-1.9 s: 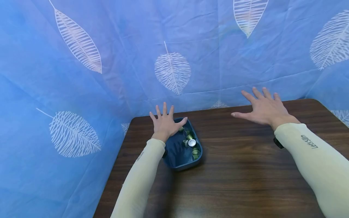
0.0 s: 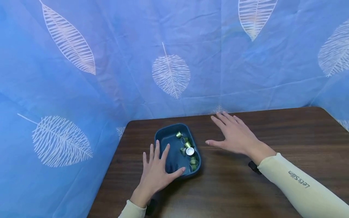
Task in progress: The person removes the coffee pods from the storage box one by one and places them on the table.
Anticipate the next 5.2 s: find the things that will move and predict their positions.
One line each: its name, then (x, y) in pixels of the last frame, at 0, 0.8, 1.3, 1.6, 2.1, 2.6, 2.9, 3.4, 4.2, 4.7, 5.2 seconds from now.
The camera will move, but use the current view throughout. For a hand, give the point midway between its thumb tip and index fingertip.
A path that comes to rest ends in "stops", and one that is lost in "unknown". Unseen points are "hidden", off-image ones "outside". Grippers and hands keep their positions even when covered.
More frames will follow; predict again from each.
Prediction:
dark blue storage box: (178, 151) (177, 152) (181, 151) (185, 151) (190, 150) stops
left hand: (180, 156) (179, 162) (182, 162) (185, 162) (189, 162) stops
right hand: (213, 129) (196, 143) (194, 144) (193, 144) (197, 143) (202, 141) (202, 141) (201, 147) (198, 151) stops

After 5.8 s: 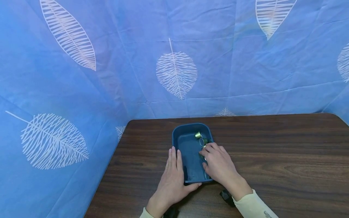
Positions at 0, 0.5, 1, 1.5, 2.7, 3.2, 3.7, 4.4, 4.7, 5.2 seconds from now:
green coffee pod with silver lid: hidden hidden hidden hidden (205, 160) (206, 160) (212, 158) (244, 148) (260, 148) (265, 150)
right hand: (205, 159) (204, 160) (204, 161) (203, 161) (204, 160) (206, 160) (211, 159) (242, 149) (259, 147) (265, 150)

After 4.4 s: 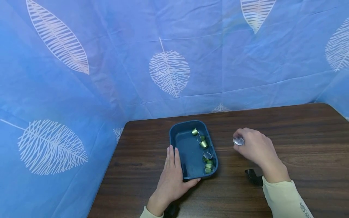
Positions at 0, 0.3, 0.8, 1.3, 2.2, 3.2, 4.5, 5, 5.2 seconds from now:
green coffee pod with silver lid: (239, 141) (255, 140) (259, 142) stops
green coffee pod with silver lid: (207, 157) (207, 157) (207, 157) (207, 157) (207, 157) hidden hidden (203, 149) (211, 143)
right hand: (238, 142) (254, 140) (260, 142) (261, 142) (216, 150) (203, 158) (207, 157) (204, 149) (211, 143)

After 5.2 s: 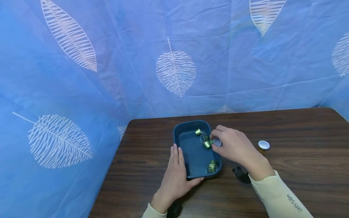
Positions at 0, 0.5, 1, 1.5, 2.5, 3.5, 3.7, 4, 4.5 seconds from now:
green coffee pod with silver lid: (217, 143) (238, 140) (247, 146) (251, 146) (246, 148) stops
right hand: (216, 144) (235, 142) (245, 148) (250, 149) (247, 150) (246, 144) (243, 142) (229, 139) (204, 137)

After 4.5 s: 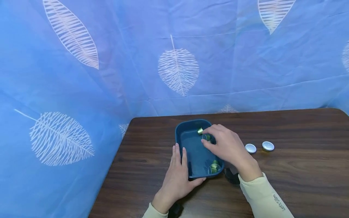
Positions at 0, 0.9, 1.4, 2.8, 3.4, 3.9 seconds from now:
right hand: (206, 138) (197, 137) (198, 134) (201, 131) stops

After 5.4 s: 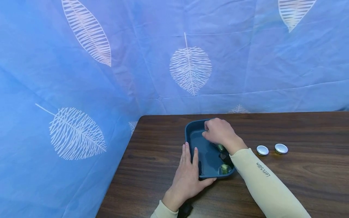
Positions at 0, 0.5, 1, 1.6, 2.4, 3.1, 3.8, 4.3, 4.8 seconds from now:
green coffee pod with silver lid: (208, 131) (216, 126) hidden hidden (214, 150) (240, 147) (249, 173) (249, 179) (250, 176)
right hand: (210, 134) (219, 128) (218, 132) (215, 139) (215, 147) (241, 143) (250, 164) (251, 171) (249, 178)

